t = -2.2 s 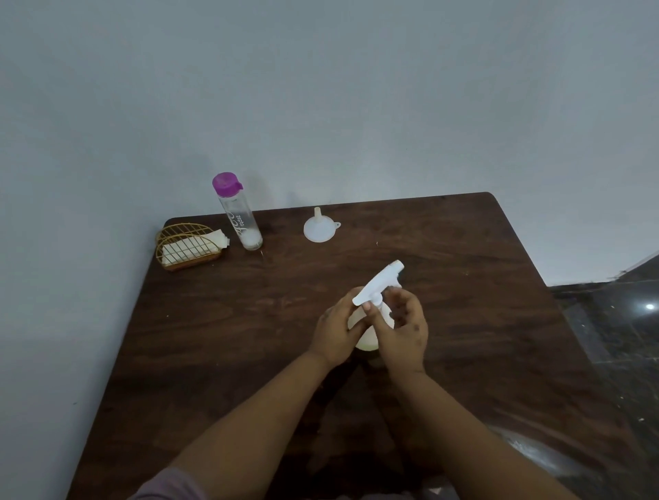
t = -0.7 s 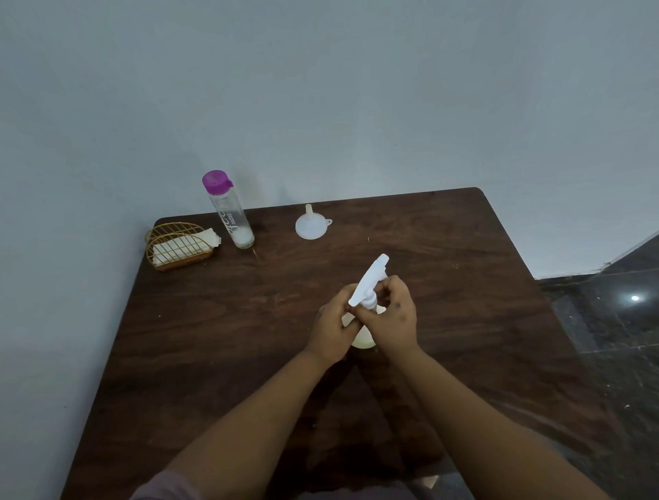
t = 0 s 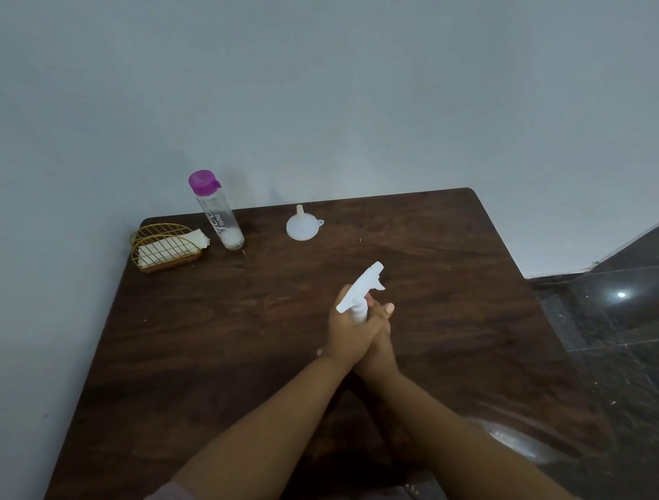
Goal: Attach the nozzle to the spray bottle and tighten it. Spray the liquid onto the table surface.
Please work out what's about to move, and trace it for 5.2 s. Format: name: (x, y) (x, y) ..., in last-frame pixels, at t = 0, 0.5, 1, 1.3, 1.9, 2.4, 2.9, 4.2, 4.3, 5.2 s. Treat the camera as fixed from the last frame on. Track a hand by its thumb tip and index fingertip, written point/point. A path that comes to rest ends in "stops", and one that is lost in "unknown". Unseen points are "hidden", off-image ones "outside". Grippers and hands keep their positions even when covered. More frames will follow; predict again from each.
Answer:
translucent spray bottle: (357, 325) (351, 329) (356, 331) (352, 334) (359, 334) (375, 340) (382, 381) (467, 479) (473, 481) (472, 462)
white trigger spray nozzle: (361, 288) (366, 288) (365, 292) (365, 296) (368, 296) (384, 304) (387, 338) (442, 395) (450, 398) (457, 382)
left hand: (383, 307)/(378, 294) (390, 308)/(393, 305) (373, 301)/(371, 294) (372, 308)/(376, 309) (377, 309)/(381, 298) (383, 342)/(369, 317) (408, 413)/(388, 345) outside/(469, 458) outside/(476, 461) outside/(470, 435)

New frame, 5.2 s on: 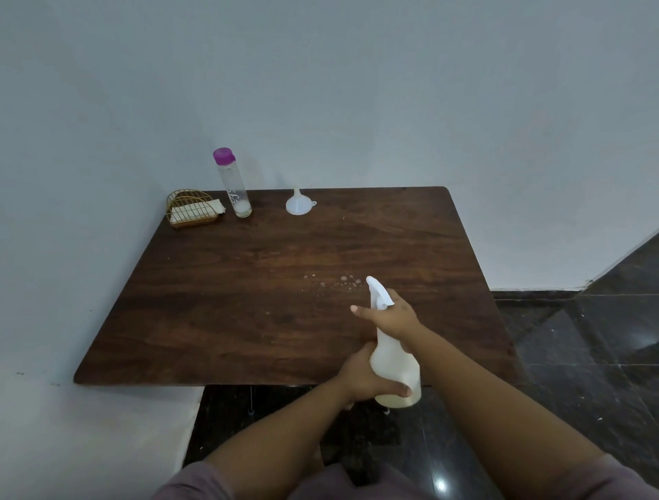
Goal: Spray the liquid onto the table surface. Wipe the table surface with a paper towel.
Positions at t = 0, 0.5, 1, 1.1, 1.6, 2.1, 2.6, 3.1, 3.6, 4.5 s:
translucent spray bottle: (394, 369) (355, 241) (348, 188) stops
white trigger spray nozzle: (379, 293) (358, 190) (350, 146) stops
white paper towel: hidden hidden hidden hidden hidden hidden (210, 200) (205, 200) (205, 190) (359, 266)
left hand: (413, 389)/(392, 344) (368, 263)/(350, 226) (350, 198)/(340, 174) (348, 198)/(340, 176) (337, 202)/(328, 178) (242, 232)/(231, 218) (200, 243)/(188, 230) (212, 254)/(200, 238) (210, 249)/(202, 241) (255, 300)/(250, 290)
right hand: (352, 303)/(373, 291) (338, 254)/(357, 226) (334, 184)/(354, 171) (335, 186)/(353, 172) (335, 196)/(362, 181) (258, 223)/(259, 216) (213, 201)/(213, 194) (210, 196)/(211, 197) (196, 187)/(212, 175) (338, 289)/(363, 267)

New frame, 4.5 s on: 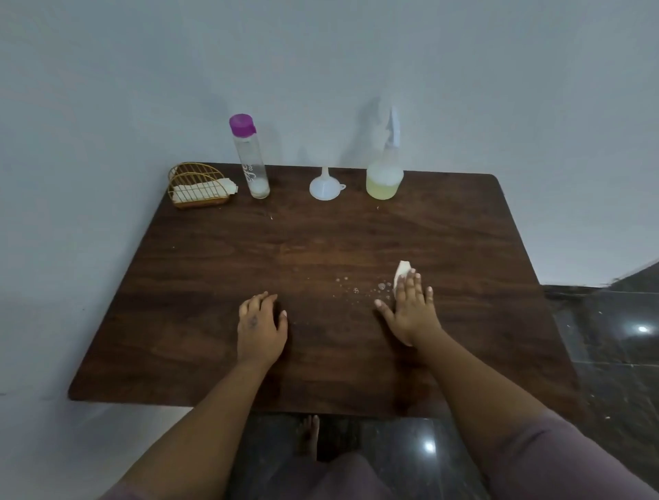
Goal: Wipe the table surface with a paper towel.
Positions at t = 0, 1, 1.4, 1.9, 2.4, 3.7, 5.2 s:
white paper towel: (402, 274) (269, 272) (401, 245) (237, 292) (411, 319) (352, 335) (407, 363)
left hand: (280, 310)/(273, 297) (259, 267)/(260, 257) (263, 261)/(265, 254) (213, 273)/(214, 269) (264, 321)/(260, 312) (247, 362)/(242, 342) (252, 365)/(255, 350)
right hand: (378, 301)/(405, 274) (252, 313)/(262, 277) (379, 249)/(407, 237) (235, 334)/(235, 298) (386, 326)/(422, 309) (358, 342)/(359, 325) (408, 375)/(408, 363)

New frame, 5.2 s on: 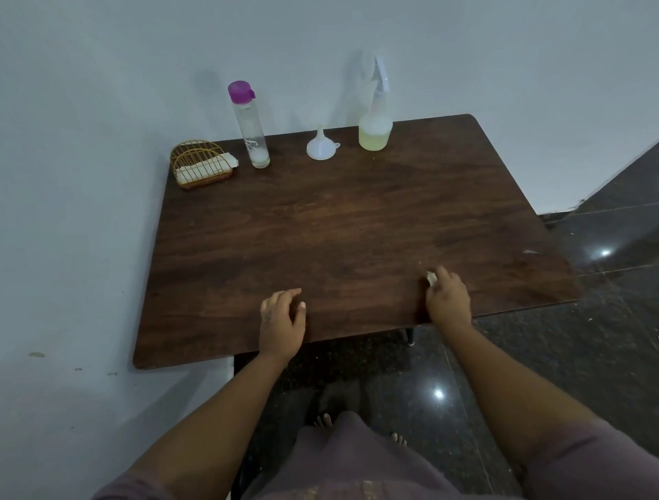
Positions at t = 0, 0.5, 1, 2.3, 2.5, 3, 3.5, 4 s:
white paper towel: (431, 278) (419, 276) (408, 259) (361, 271) (330, 284) (306, 312) (400, 330) (512, 265)
left hand: (300, 302)/(298, 292) (314, 295)/(312, 285) (311, 292)/(308, 280) (289, 302)/(287, 291) (290, 295)/(289, 284) (277, 304)/(276, 294) (371, 302)/(370, 293) (497, 252)/(506, 249)
right hand: (435, 287)/(432, 279) (408, 282)/(416, 274) (419, 260)/(415, 254) (362, 269)/(366, 267) (335, 284)/(331, 271) (312, 307)/(304, 300) (401, 322)/(401, 323) (515, 265)/(517, 259)

